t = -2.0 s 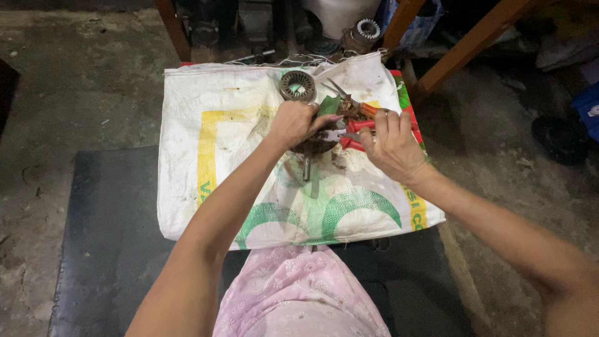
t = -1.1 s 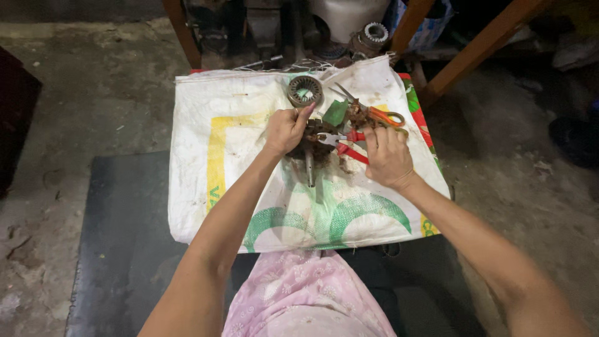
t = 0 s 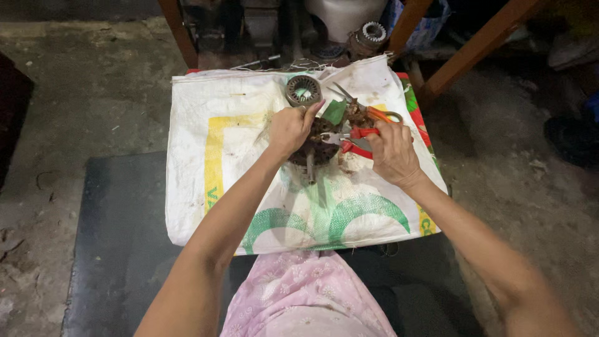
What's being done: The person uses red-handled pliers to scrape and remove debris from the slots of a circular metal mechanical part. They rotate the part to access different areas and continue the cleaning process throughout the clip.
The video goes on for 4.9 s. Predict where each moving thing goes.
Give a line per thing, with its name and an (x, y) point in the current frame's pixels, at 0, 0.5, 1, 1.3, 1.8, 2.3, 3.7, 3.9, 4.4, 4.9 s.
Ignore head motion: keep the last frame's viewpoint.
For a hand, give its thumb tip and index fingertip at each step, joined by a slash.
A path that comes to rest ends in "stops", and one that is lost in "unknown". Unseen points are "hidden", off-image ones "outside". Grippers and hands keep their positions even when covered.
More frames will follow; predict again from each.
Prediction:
red-handled pliers: (351, 140) (371, 140) (369, 143) (366, 140) (358, 139) (358, 150) (344, 160) (343, 162) (342, 162) (339, 157)
rusty slotted circular metal part with shaft: (313, 143) (318, 143) (318, 142) (314, 145) (312, 146) (314, 150) (316, 124) (318, 127) (313, 129) (313, 130)
left hand: (320, 105)/(306, 123) (317, 106)/(309, 120) (323, 107)/(308, 129) (326, 110)/(311, 125) (330, 113)/(313, 127) (343, 120)/(314, 134) (310, 144)/(303, 141) (309, 144)/(302, 140) (300, 119)/(290, 145) (334, 101)/(306, 114)
right hand: (377, 142)/(373, 133) (380, 169)/(384, 149) (385, 171)/(387, 151) (395, 149)/(393, 135) (380, 146)/(384, 136) (379, 175)/(383, 135) (342, 187)/(363, 168) (339, 183)/(353, 171) (350, 183)/(333, 165) (348, 175)/(335, 172)

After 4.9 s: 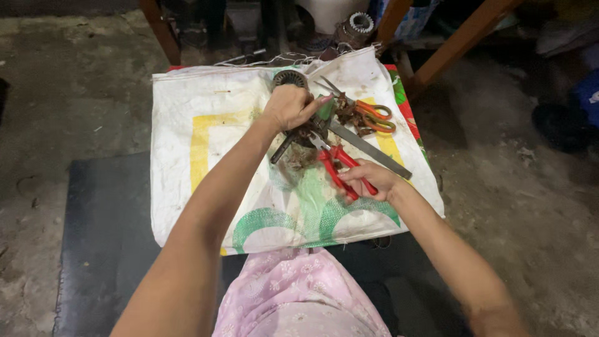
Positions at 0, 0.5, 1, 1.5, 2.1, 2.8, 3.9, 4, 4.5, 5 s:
red-handled pliers: (333, 156) (340, 150) (340, 145) (341, 145) (345, 154) (346, 148) (347, 147) (346, 146) (342, 145) (339, 146)
left hand: (328, 99)/(300, 112) (329, 91)/(316, 101) (321, 88)/(310, 94) (320, 85)/(311, 91) (314, 93)/(307, 97) stops
right hand: (343, 175)/(330, 171) (343, 181)/(342, 175) (341, 179)/(341, 172) (343, 175)/(346, 171) (357, 182)/(346, 176) (360, 168)/(351, 169) (363, 161)/(352, 167) (362, 160)/(350, 166) (353, 159)/(346, 162) (348, 163)/(343, 162)

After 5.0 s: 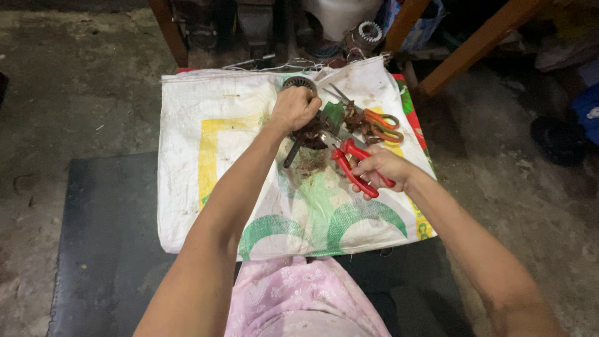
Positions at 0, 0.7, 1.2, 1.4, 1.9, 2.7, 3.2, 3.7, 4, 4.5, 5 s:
red-handled pliers: (345, 153) (351, 161) (341, 166) (338, 166) (334, 162) (332, 159) (346, 163) (344, 162) (346, 157) (354, 150) (351, 159)
rusty slotted circular metal part with shaft: (313, 131) (316, 146) (312, 140) (312, 140) (312, 135) (311, 134) (310, 138) (310, 140) (310, 140) (317, 145) (318, 147)
left hand: (319, 100)/(313, 106) (343, 113)/(323, 124) (331, 101)/(313, 114) (331, 99)/(310, 115) (328, 92)/(309, 111) (321, 89)/(307, 106) (321, 96)/(305, 115) (324, 101)/(308, 118) (325, 103)/(311, 117) (338, 109)/(320, 124) (335, 109)/(317, 124)
right hand: (354, 170)/(349, 169) (365, 180)/(361, 178) (351, 192)/(344, 189) (345, 195)/(344, 190) (340, 186)/(340, 177) (338, 182)/(342, 167) (364, 192)/(348, 186) (366, 184)/(348, 186) (366, 177)/(350, 181) (369, 163)/(368, 171) (358, 177)/(355, 179)

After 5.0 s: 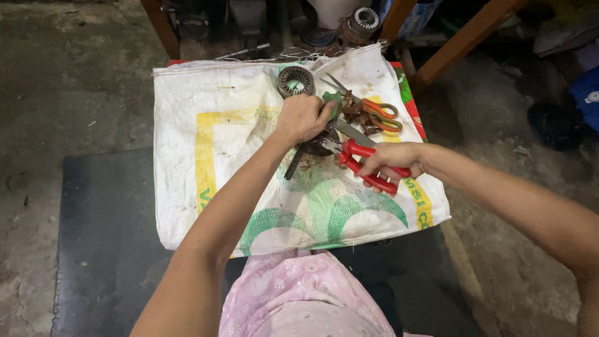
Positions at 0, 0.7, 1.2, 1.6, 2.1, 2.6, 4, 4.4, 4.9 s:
red-handled pliers: (351, 154) (340, 156) (337, 144) (338, 139) (340, 152) (344, 153) (346, 152) stops
rusty slotted circular metal part with shaft: (316, 142) (309, 135) (310, 123) (310, 119) (307, 123) (308, 129) (315, 138) (315, 134) (314, 131)
left hand: (333, 103)/(315, 119) (321, 99)/(306, 113) (312, 88)/(306, 97) (311, 83)/(303, 92) (313, 87)/(303, 102) (314, 92)/(305, 104) (326, 104)/(311, 120) (324, 101)/(311, 115) (322, 96)/(311, 109)
right hand: (358, 173)/(355, 175) (348, 185)/(352, 182) (344, 170)/(350, 163) (346, 159)/(355, 142) (355, 178)/(345, 174) (361, 174)/(345, 171) (351, 172)/(351, 172) (357, 180)/(354, 174) (359, 179)/(355, 171)

